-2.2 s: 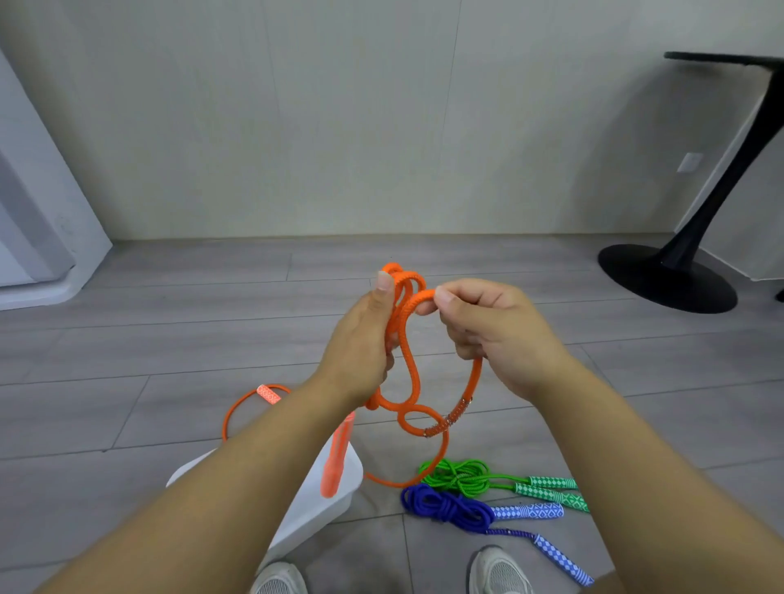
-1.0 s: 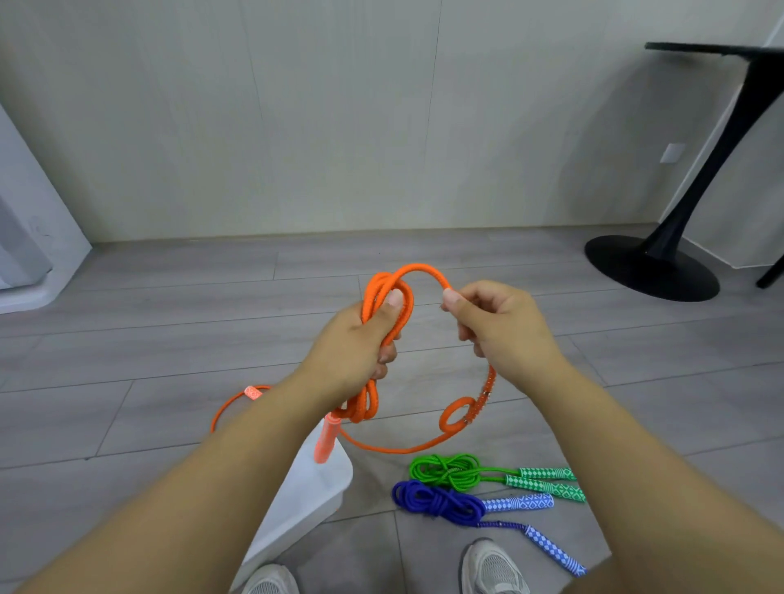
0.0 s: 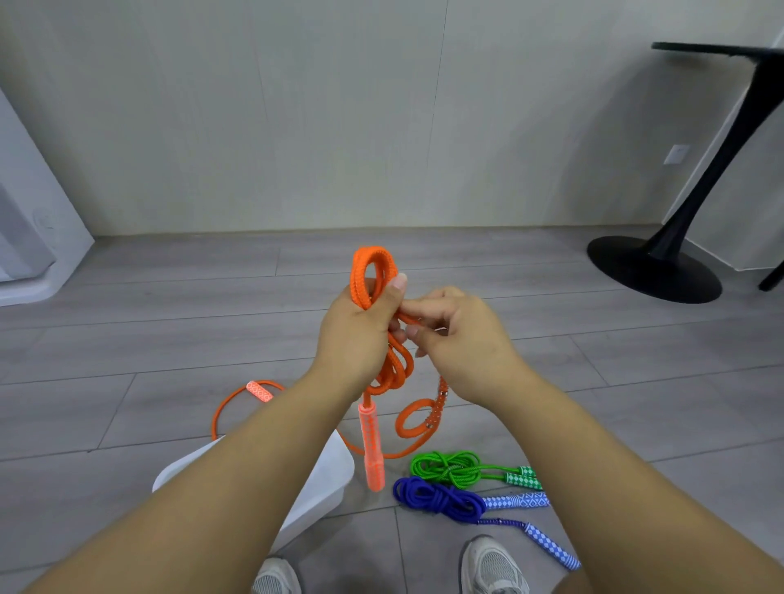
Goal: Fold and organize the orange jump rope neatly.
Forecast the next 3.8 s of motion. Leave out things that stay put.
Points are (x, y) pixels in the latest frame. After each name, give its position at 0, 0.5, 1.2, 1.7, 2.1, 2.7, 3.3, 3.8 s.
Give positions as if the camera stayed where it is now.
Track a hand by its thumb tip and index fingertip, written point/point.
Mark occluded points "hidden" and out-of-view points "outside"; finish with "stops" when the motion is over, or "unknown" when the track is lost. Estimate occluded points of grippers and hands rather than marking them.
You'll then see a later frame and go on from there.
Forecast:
orange jump rope: (385, 328) (336, 307) (306, 300) (335, 295) (405, 344) (403, 337) (361, 322) (379, 321)
left hand: (398, 270)/(400, 306) (326, 235)/(331, 264) (309, 241)/(306, 265) (354, 252)/(345, 275) (409, 279)/(415, 334) (446, 335)/(423, 353) (380, 258)/(384, 296) (407, 266)/(388, 302)
right hand: (406, 328)/(379, 310) (466, 351)/(451, 345) (472, 336)/(487, 373) (443, 345)/(428, 356) (425, 306)/(425, 346) (441, 294)/(449, 290) (463, 297)/(468, 309) (413, 313)/(398, 317)

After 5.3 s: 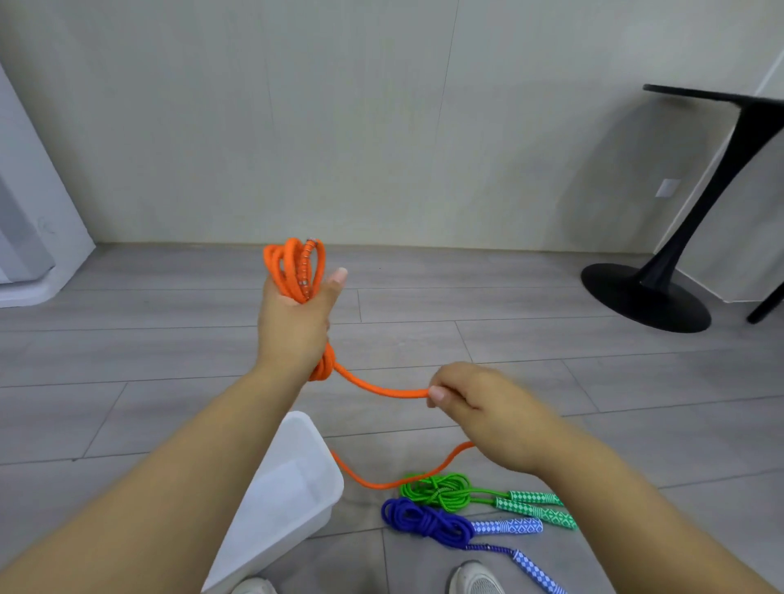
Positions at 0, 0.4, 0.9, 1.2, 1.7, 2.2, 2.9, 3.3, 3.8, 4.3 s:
orange jump rope: (304, 304) (372, 331) (388, 350) (369, 352) (373, 341) (382, 338) (353, 316) (308, 304) (321, 310) (377, 351)
left hand: (337, 263)/(315, 269) (379, 271)/(377, 324) (446, 347)/(424, 357) (410, 360)/(387, 361) (422, 328)/(386, 338) (407, 307)/(408, 327) (364, 272)/(378, 295) (314, 258)/(309, 280) (355, 295)/(334, 266) (403, 308)/(396, 339)
right hand: (428, 387)/(429, 403) (396, 333)/(386, 363) (403, 321)/(408, 332) (437, 355)/(447, 336) (440, 307)/(437, 312) (411, 316)/(412, 315) (411, 350)/(416, 360) (428, 372)/(444, 403) (436, 357)/(437, 372) (428, 298)/(415, 302)

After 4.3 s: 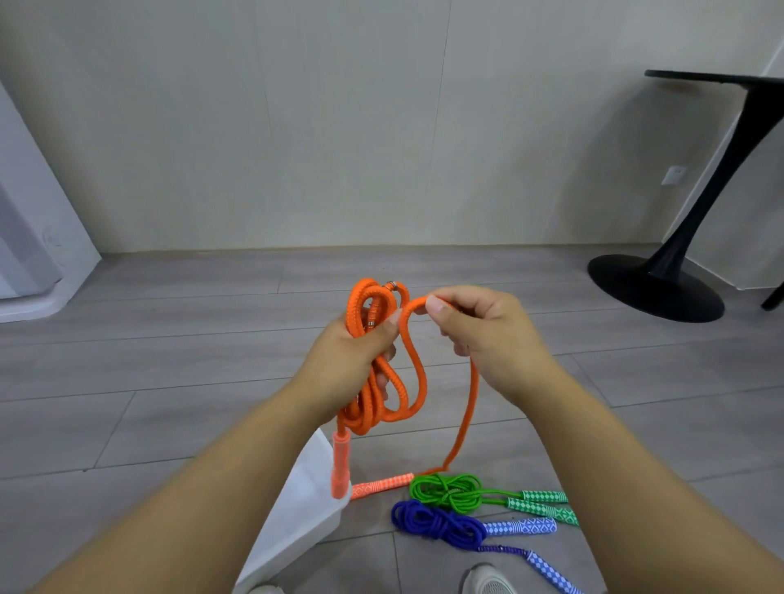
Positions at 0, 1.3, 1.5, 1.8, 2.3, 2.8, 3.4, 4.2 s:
orange jump rope: (375, 355) (347, 340) (364, 341) (370, 335) (353, 319) (308, 302) (382, 350) (381, 356)
left hand: (401, 310)/(394, 343) (374, 303)/(359, 322) (395, 302)/(381, 325) (401, 310)/(390, 325) (375, 292)/(379, 297) (337, 281)/(325, 288) (416, 330)/(413, 341) (431, 366)/(392, 355)
right hand: (426, 299)/(411, 304) (475, 305)/(473, 323) (422, 311)/(419, 332) (390, 334)/(396, 361) (422, 344)/(426, 378) (475, 358)/(525, 390) (421, 337)/(412, 360) (472, 324)/(474, 327)

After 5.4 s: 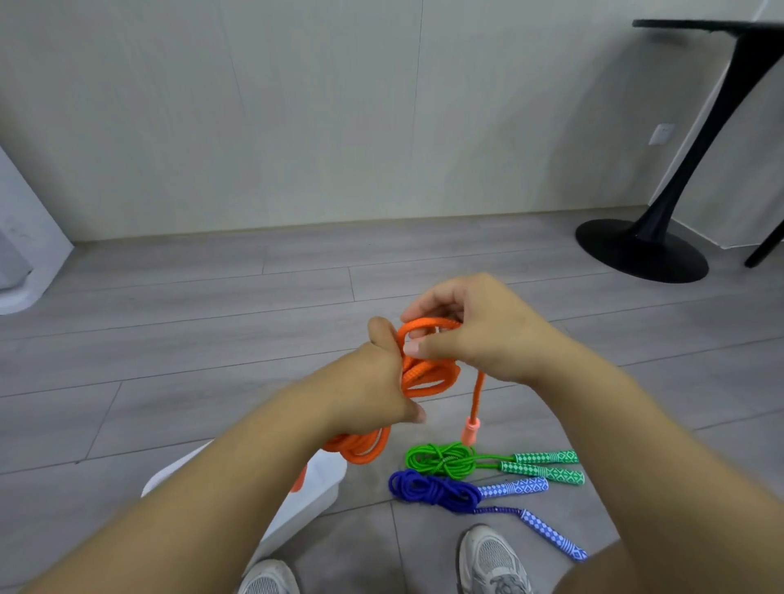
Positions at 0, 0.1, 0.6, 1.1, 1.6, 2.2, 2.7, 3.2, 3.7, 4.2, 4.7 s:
orange jump rope: (407, 380) (401, 377) (386, 374) (373, 349) (368, 343) (411, 425) (399, 413) (393, 394) (375, 356) (372, 324) (378, 311)
left hand: (428, 410)/(400, 343) (426, 403)/(398, 343) (403, 399)/(399, 367) (400, 364)/(395, 351) (399, 383)/(412, 332) (435, 477)/(458, 413) (404, 438)/(403, 370) (425, 434)/(407, 396) (417, 371)/(407, 366) (401, 337)/(394, 338) (390, 301)/(411, 310)
right hand: (405, 347)/(400, 323) (405, 355)/(397, 324) (406, 351)/(402, 335) (408, 363)/(401, 356) (421, 377)/(425, 383) (456, 388)/(437, 390) (419, 420)/(408, 366) (431, 398)/(398, 371) (412, 354)/(403, 350) (435, 344)/(433, 339) (409, 323)/(399, 308)

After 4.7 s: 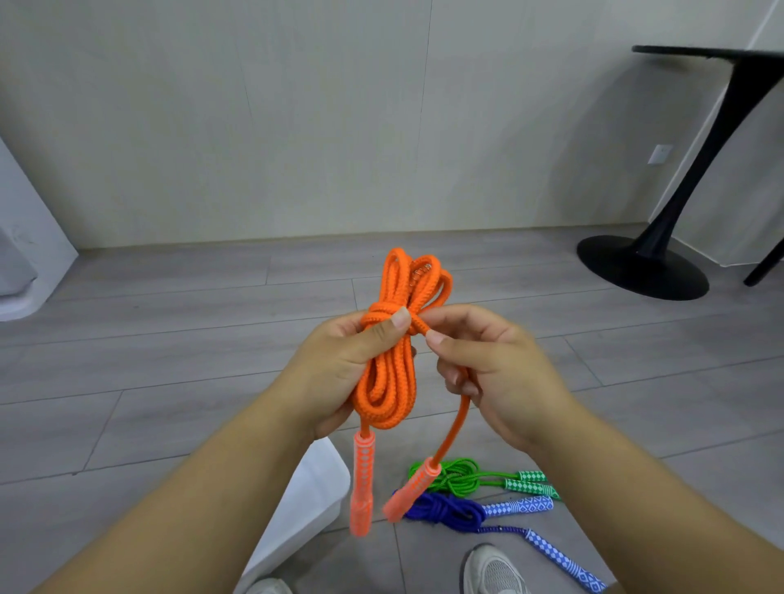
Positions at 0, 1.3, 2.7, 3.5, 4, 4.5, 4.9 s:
orange jump rope: (394, 328) (385, 303) (401, 294) (386, 275) (407, 276) (415, 280) (399, 300)
left hand: (408, 320)/(427, 328) (381, 282)/(415, 302) (380, 271)/(403, 287) (403, 289)/(407, 282) (387, 270)/(426, 279) (396, 265)/(416, 284) (421, 259)/(433, 300)
right hand: (423, 340)/(415, 326) (443, 314)/(439, 311) (437, 303)/(424, 309) (454, 295)/(444, 302) (441, 296)/(420, 274) (442, 299)/(428, 279) (418, 310)/(409, 297)

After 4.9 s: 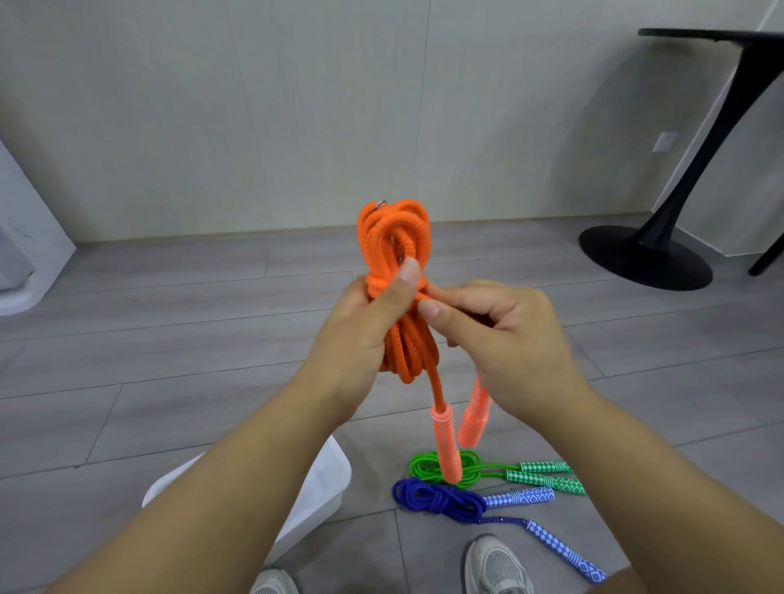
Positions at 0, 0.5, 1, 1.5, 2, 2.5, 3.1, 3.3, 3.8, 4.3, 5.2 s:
orange jump rope: (398, 291) (372, 303) (349, 295) (349, 290) (350, 286) (355, 290) (390, 301) (399, 303) (406, 306) (413, 298) (410, 321)
left hand: (421, 249)/(434, 291) (385, 272)/(396, 296) (404, 328)/(380, 305) (376, 311)/(384, 298) (375, 301)/(378, 285) (382, 306)/(380, 289) (411, 310)/(402, 300) (418, 326)/(421, 315) (388, 364)/(427, 323) (402, 348)/(423, 310) (397, 337)/(396, 334)
right hand: (418, 302)/(408, 289) (442, 329)/(435, 334) (464, 342)/(469, 321) (456, 319)/(451, 317) (474, 312)/(456, 306) (456, 311)/(459, 318) (414, 301)/(419, 297) (426, 304)/(427, 300) (441, 295)/(435, 286) (450, 291)/(446, 281) (485, 264)/(481, 277)

